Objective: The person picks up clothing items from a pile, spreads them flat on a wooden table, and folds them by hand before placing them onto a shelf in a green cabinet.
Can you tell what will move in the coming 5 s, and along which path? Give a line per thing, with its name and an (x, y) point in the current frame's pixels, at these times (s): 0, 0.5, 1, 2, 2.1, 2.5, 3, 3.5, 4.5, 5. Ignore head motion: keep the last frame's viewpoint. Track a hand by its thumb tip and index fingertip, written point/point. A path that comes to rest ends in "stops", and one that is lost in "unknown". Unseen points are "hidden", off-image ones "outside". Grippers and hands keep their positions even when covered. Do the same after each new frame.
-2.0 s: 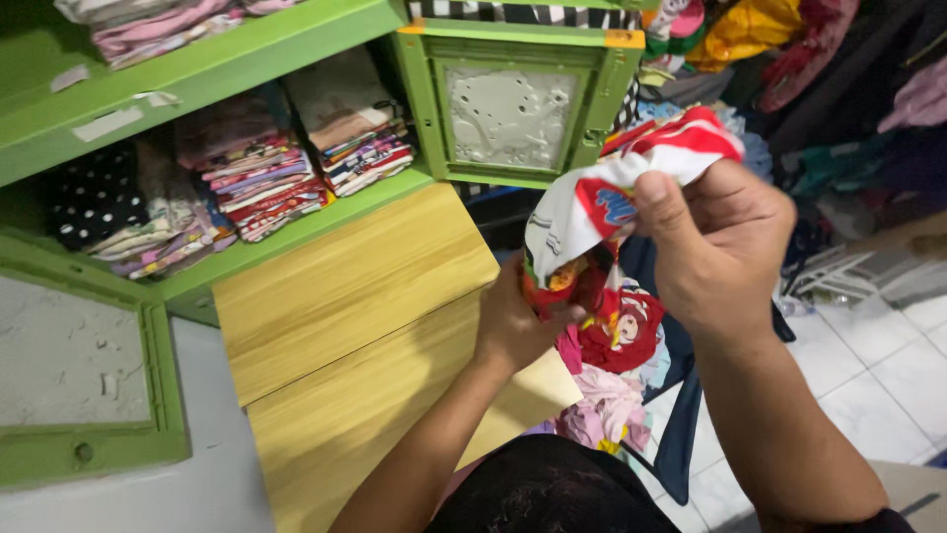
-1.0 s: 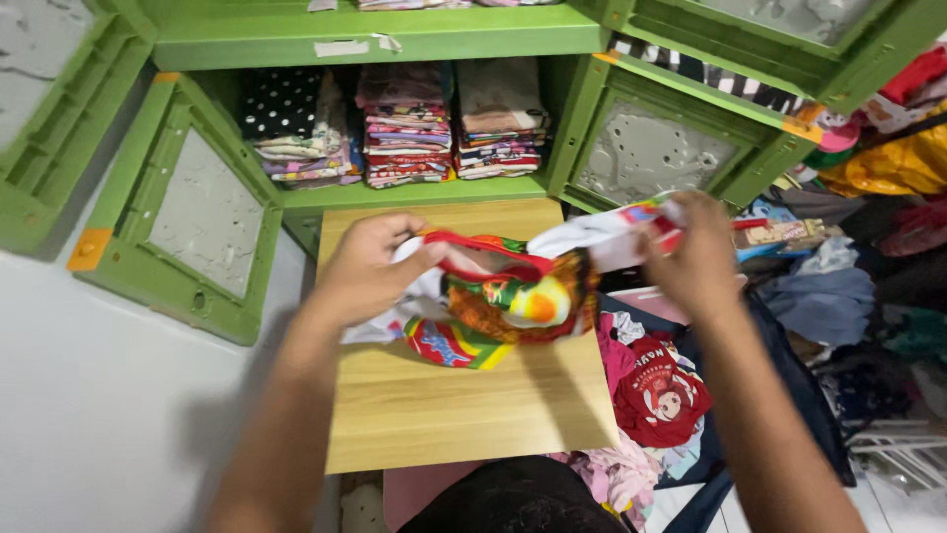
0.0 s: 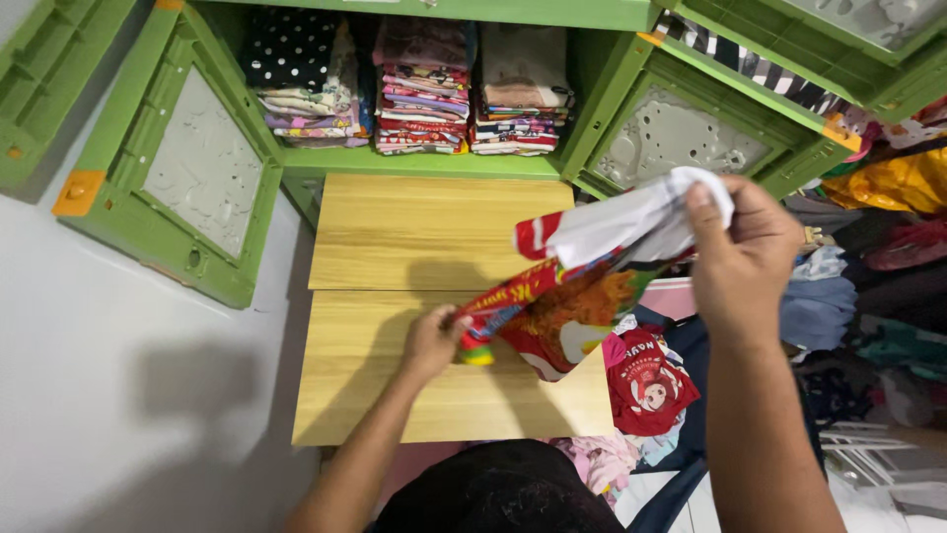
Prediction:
Indomie noodle-print T-shirt: (584, 281) (541, 291) (514, 215) (481, 293) (479, 289) (525, 269) (529, 281) (580, 293) (528, 284) (537, 173)
left hand: (469, 321)/(466, 317) (391, 254)/(395, 253) (333, 247)/(341, 245) (368, 345)/(355, 345) (360, 325)/(351, 323) (348, 281)/(347, 256) (333, 241)/(333, 228) (380, 301)/(388, 313) (354, 224)/(352, 227) (270, 172)/(275, 152)
right hand: (690, 196)/(683, 190) (708, 196)/(687, 201) (701, 248)/(700, 227) (566, 350)/(564, 335) (579, 329)/(573, 319) (681, 228)/(686, 219) (743, 195)/(784, 157) (772, 200)/(771, 186) (700, 238)/(724, 162) (743, 197)/(736, 179)

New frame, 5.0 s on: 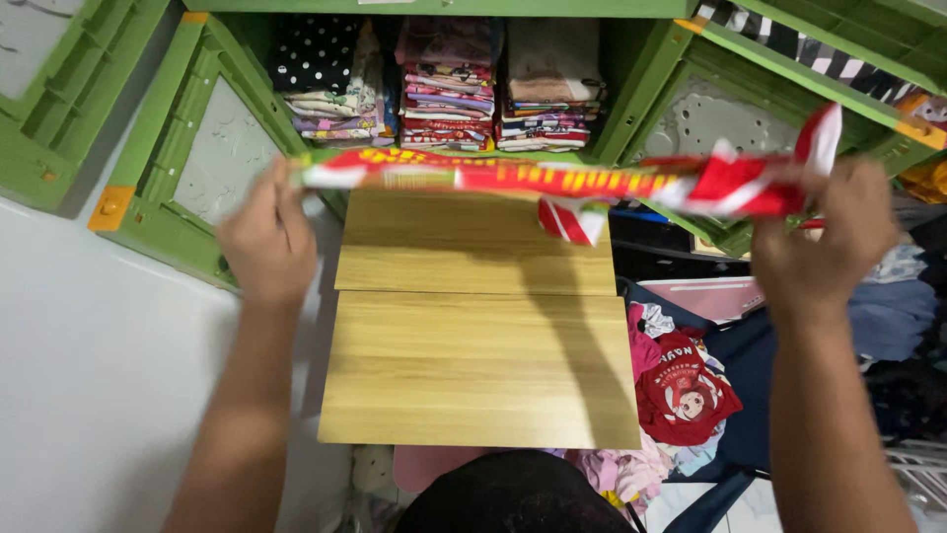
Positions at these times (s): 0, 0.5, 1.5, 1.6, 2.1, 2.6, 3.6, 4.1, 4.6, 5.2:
Indomie noodle-print T-shirt: (555, 181) (493, 287) (486, 310) (489, 310) (486, 315) (485, 319) (488, 309) (490, 305) (479, 333) (480, 333)
left hand: (283, 182)/(288, 162) (382, 365)/(371, 353) (428, 378)/(410, 346) (427, 381)/(408, 350) (447, 372)/(414, 321) (450, 336)/(433, 291) (413, 231)/(411, 221) (379, 246)/(384, 244) (375, 292)/(381, 290) (374, 300)/(381, 292)
right hand: (781, 205)/(773, 185) (617, 396)/(603, 382) (581, 454)/(580, 441) (563, 493)/(584, 488) (570, 390)/(594, 352) (551, 317)/(570, 279) (562, 217)/(561, 197) (579, 242)/(573, 219) (580, 334)/(570, 309) (570, 353)/(567, 327)

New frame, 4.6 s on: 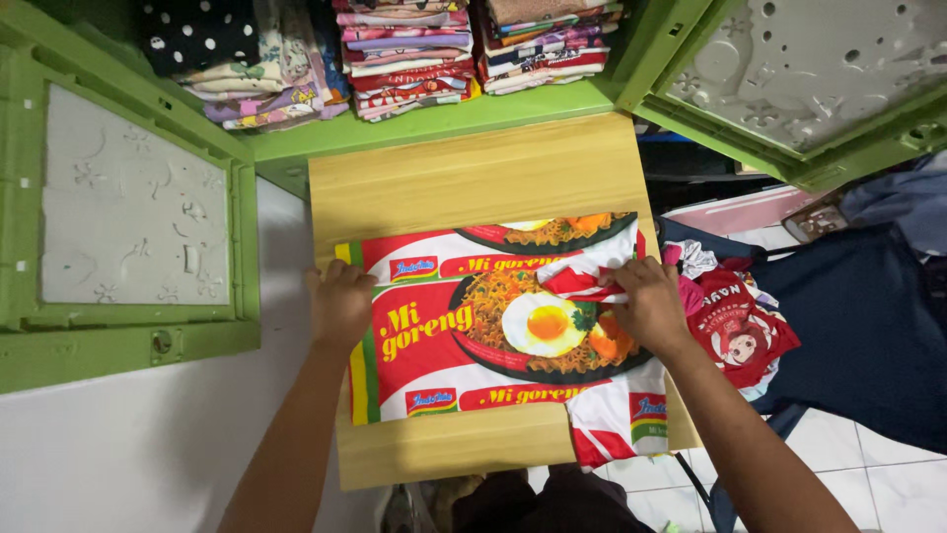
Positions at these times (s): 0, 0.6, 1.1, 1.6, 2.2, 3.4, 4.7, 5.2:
left hand: (363, 290)/(371, 285) (365, 301)/(370, 288) (520, 328)/(525, 287) (560, 322)/(559, 311) (544, 253)/(537, 254) (401, 449)/(396, 423) (357, 353)/(346, 336) (547, 357)/(531, 316)
right hand: (618, 308)/(604, 280) (609, 332)/(603, 304) (616, 340)/(603, 308) (627, 336)/(614, 310) (615, 262)/(614, 243) (662, 469)/(643, 438) (636, 292)/(640, 270) (612, 304)/(605, 285)

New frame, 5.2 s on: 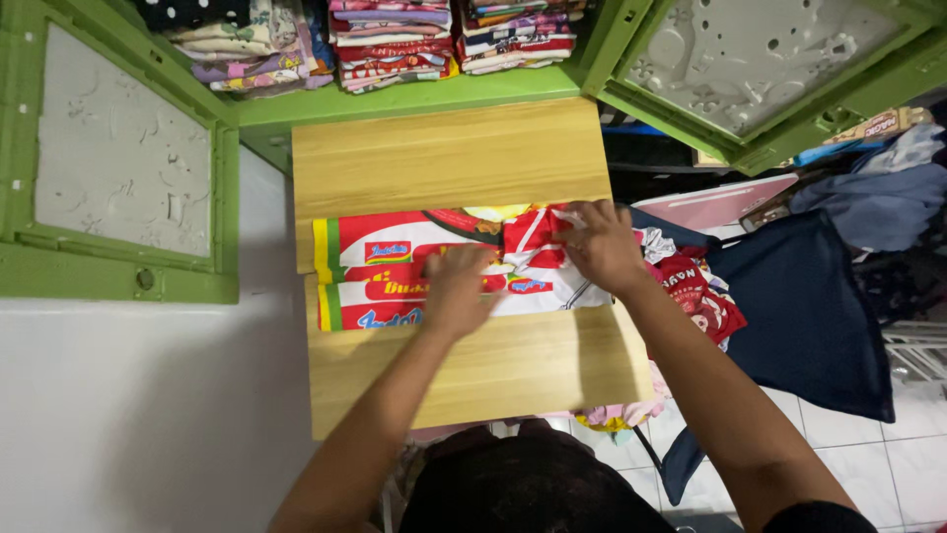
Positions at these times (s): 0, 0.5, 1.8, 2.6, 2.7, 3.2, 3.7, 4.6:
Indomie noodle-print T-shirt: (466, 266) (463, 262) (468, 259) (461, 254) (457, 252) (453, 254) (448, 249) (465, 259)
left hand: (505, 296)/(492, 257) (535, 227)/(527, 211) (515, 301)/(515, 283) (351, 259)/(315, 273) (350, 257)/(321, 273) (331, 264)/(321, 266) (333, 257)/(322, 262) (351, 251)/(350, 253)
right hand: (566, 249)/(559, 230) (555, 234)/(529, 195) (574, 304)/(570, 287) (576, 322)/(573, 292) (568, 323)/(564, 292) (437, 361)/(420, 346) (336, 325)/(338, 315) (347, 316)/(349, 304)

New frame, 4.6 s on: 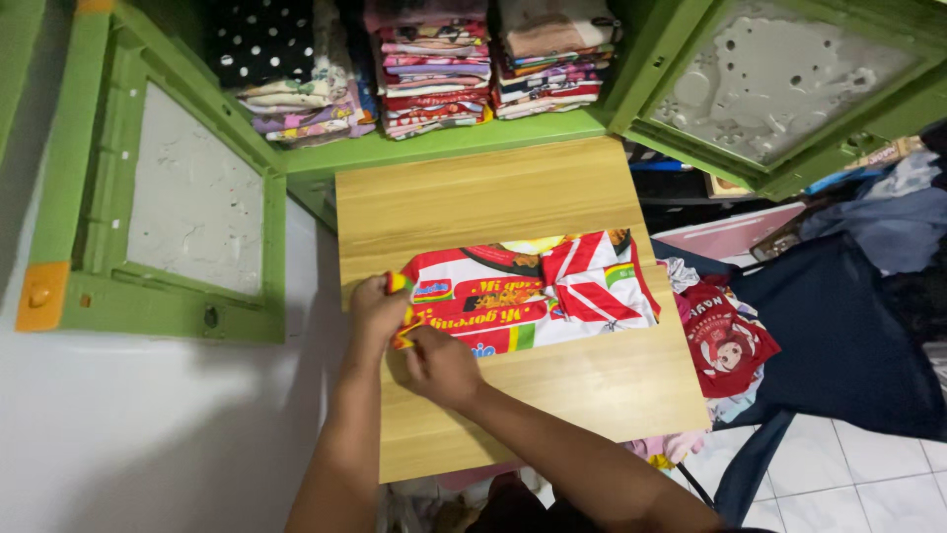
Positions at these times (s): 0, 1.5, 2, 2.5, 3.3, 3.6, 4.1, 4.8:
Indomie noodle-print T-shirt: (518, 296) (580, 280) (579, 275) (570, 278) (562, 280) (576, 283) (573, 299) (590, 292)
left hand: (404, 290)/(403, 292) (537, 288)/(506, 274) (546, 270)/(543, 266) (535, 276)/(510, 261) (620, 319)/(619, 292) (619, 326)/(622, 312) (600, 352)/(607, 336) (552, 302)/(554, 285)
right hand: (409, 355)/(411, 343) (642, 304)/(644, 283) (606, 266)/(624, 269) (624, 267)/(636, 246) (634, 300)/(629, 313) (642, 241)/(646, 228) (613, 283)/(615, 271) (649, 303)/(640, 294)

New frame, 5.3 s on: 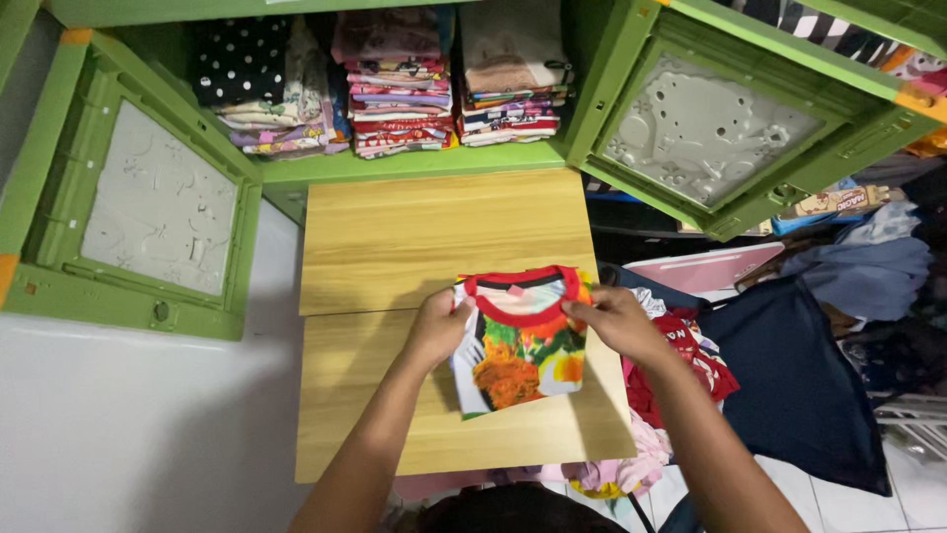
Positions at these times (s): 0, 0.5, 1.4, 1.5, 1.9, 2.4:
Indomie noodle-print T-shirt: (519, 338) (513, 329) (513, 153) (515, 92) (515, 51) (512, 51)
left hand: (473, 299)/(474, 305) (471, 293)/(465, 281) (471, 166)/(468, 121) (473, 104)/(471, 53) outside (505, 24)/(493, 6)
right hand: (568, 305)/(577, 320) (551, 290)/(548, 274) (560, 145)/(556, 106) (567, 85)/(557, 37) outside (509, 37)/(521, 26)

